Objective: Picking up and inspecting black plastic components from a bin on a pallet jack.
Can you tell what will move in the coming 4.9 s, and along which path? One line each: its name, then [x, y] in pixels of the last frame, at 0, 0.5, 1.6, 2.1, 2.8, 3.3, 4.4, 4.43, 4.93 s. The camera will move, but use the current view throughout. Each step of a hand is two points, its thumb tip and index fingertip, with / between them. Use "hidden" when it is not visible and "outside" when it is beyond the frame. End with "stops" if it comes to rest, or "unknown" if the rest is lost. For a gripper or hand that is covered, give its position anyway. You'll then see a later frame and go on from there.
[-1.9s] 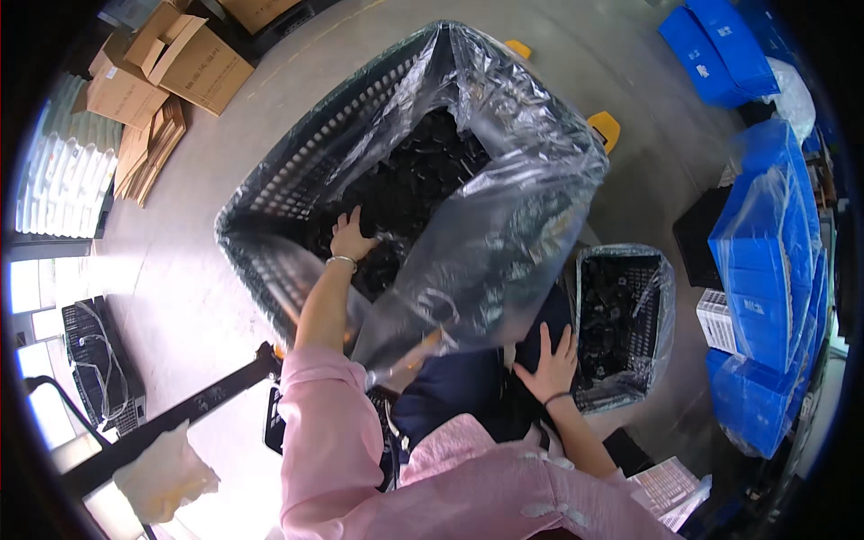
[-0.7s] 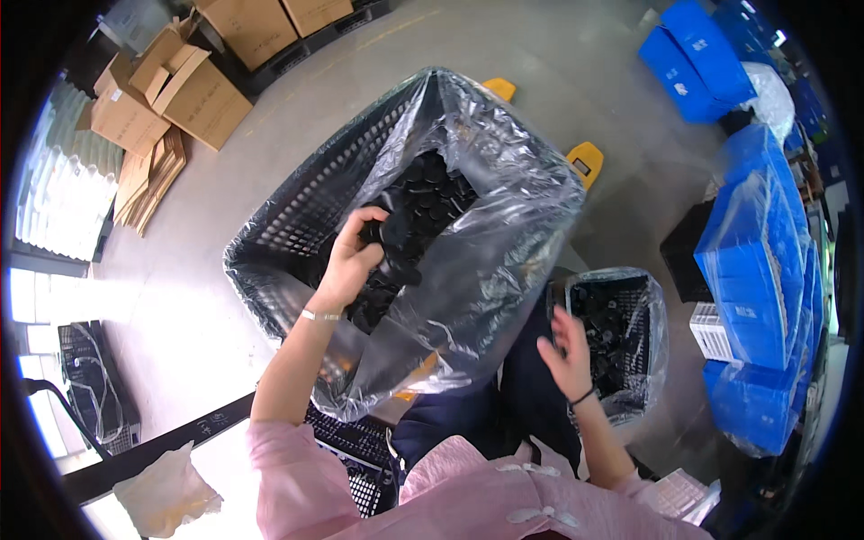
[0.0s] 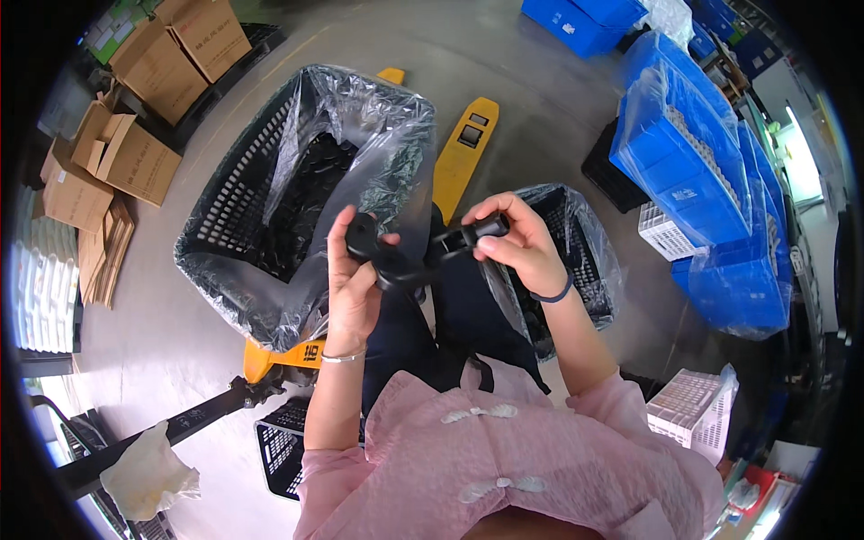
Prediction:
handful of black plastic caster parts: [439, 252] [463, 287] hidden hidden hidden hidden hidden hidden hidden
black plastic caster part: [365, 239] [394, 232] [457, 273] hidden hidden hidden hidden hidden hidden
handful of black plastic caster parts: hidden hidden hidden hidden hidden [244, 256] [421, 367] [416, 361] [411, 292]
left hand: [385, 268]/[356, 207] [433, 269]/[380, 200] [437, 263]/[466, 252] [282, 229]/[281, 222] [266, 264]/[258, 234] [253, 250]/[246, 239] [423, 357]/[419, 314] [417, 348]/[409, 305] [352, 256]/[336, 226]
right hand: [485, 243]/[479, 220] [477, 289]/[471, 254] [493, 281]/[485, 220] [531, 278]/[539, 245] [439, 314]/[441, 273] [436, 315]/[439, 273] [518, 313]/[493, 294] [514, 312]/[490, 294] [468, 291]/[435, 280]

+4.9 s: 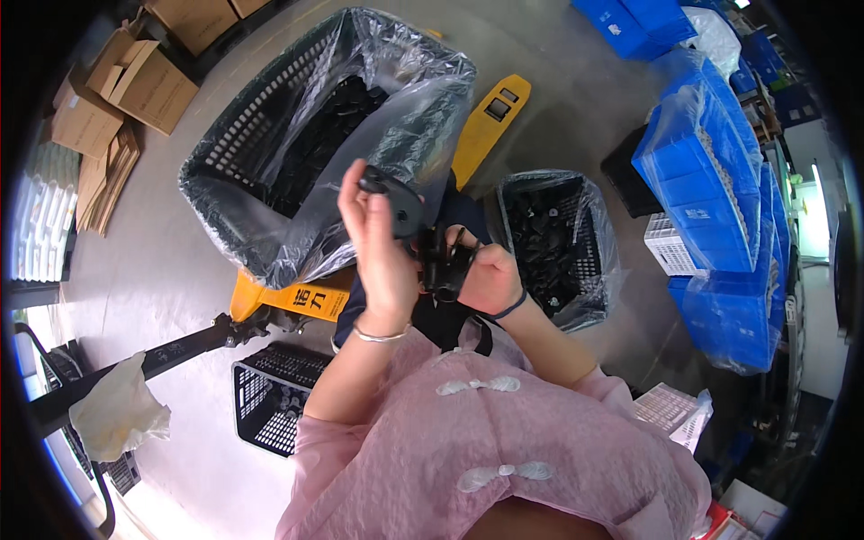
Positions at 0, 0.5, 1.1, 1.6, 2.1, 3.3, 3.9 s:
handful of black plastic caster parts: [425, 243] [478, 234] [572, 233] hidden hidden hidden hidden
left hand: [371, 196]/[358, 163] [394, 197]/[426, 197] [559, 205]/[553, 188] [306, 180]/[297, 166] [319, 183]/[304, 160] [281, 163]/[293, 147] [292, 165]/[304, 150]
right hand: [484, 253]/[451, 236] [538, 224]/[505, 215] [601, 248]/[581, 214] [469, 266]/[490, 230] [440, 275]/[452, 232] [678, 398]/[678, 250] [696, 386]/[724, 213]

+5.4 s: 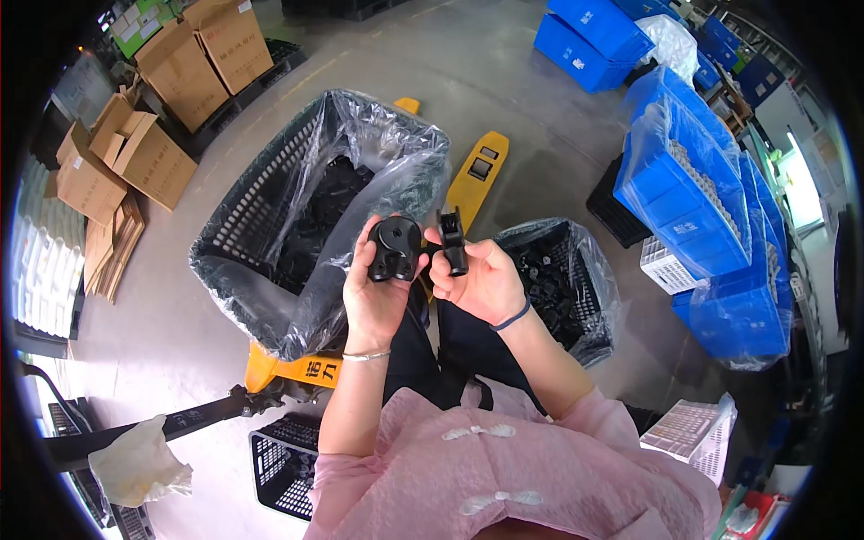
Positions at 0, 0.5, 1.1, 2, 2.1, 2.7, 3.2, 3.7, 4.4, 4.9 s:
handful of black plastic caster parts: [396, 248] [401, 247] [425, 251] [466, 233] [473, 233] [525, 257] hidden hidden hidden hidden
left hand: [368, 244]/[376, 217] [387, 248]/[379, 217] [410, 251]/[396, 222] [385, 255]/[407, 252] [393, 251]/[411, 247] [490, 243]/[502, 242] [304, 247]/[296, 230] [319, 294]/[307, 263] [318, 282]/[310, 256] [288, 202]/[278, 189]
right hand: [470, 246]/[432, 237] [454, 249]/[445, 248] [434, 263]/[428, 236] [475, 251]/[453, 231] [479, 251]/[459, 230] [536, 269]/[514, 258] [486, 318]/[502, 276] [448, 330]/[454, 289] [448, 340]/[451, 296] [437, 277]/[444, 251]

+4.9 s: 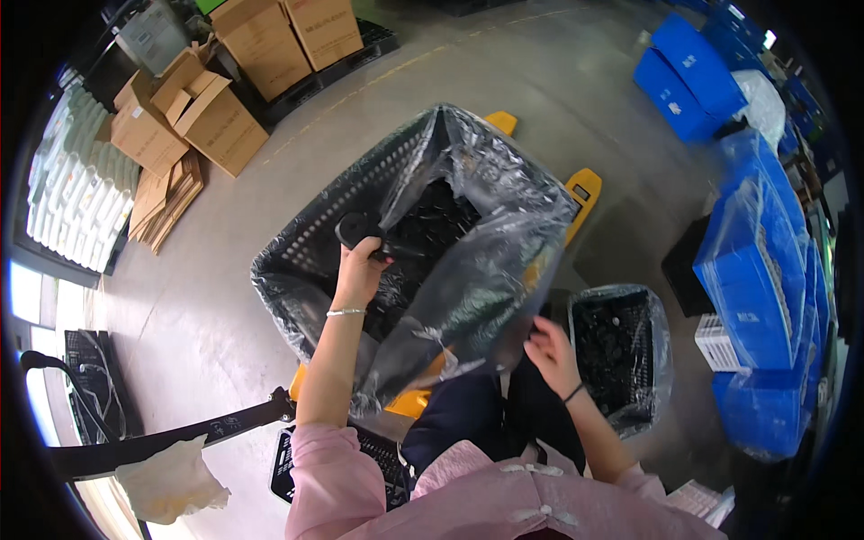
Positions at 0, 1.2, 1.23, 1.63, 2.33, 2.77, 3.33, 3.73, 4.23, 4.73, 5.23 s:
handful of black plastic caster parts: [359, 234] [592, 341] [591, 342] [585, 353] [611, 348] hidden hidden hidden hidden hidden hidden
black plastic caster part: hidden [466, 338] [465, 339] [510, 345] [502, 345] [570, 403] hidden hidden hidden hidden hidden
left hand: [378, 238]/[366, 218] [486, 344]/[507, 338] [487, 344]/[508, 340] [514, 349]/[522, 377] [519, 363]/[519, 357] [553, 419]/[588, 433] [376, 273]/[375, 268] [393, 348]/[388, 310] [375, 360]/[381, 325] [384, 349]/[383, 321] [387, 336]/[380, 317]
right hand: [524, 350]/[535, 322] [611, 343]/[571, 334] [610, 345]/[572, 337] [582, 371]/[590, 335] [599, 366]/[626, 328] [578, 419]/[567, 365] [608, 380]/[627, 346] [525, 394]/[545, 351] stops

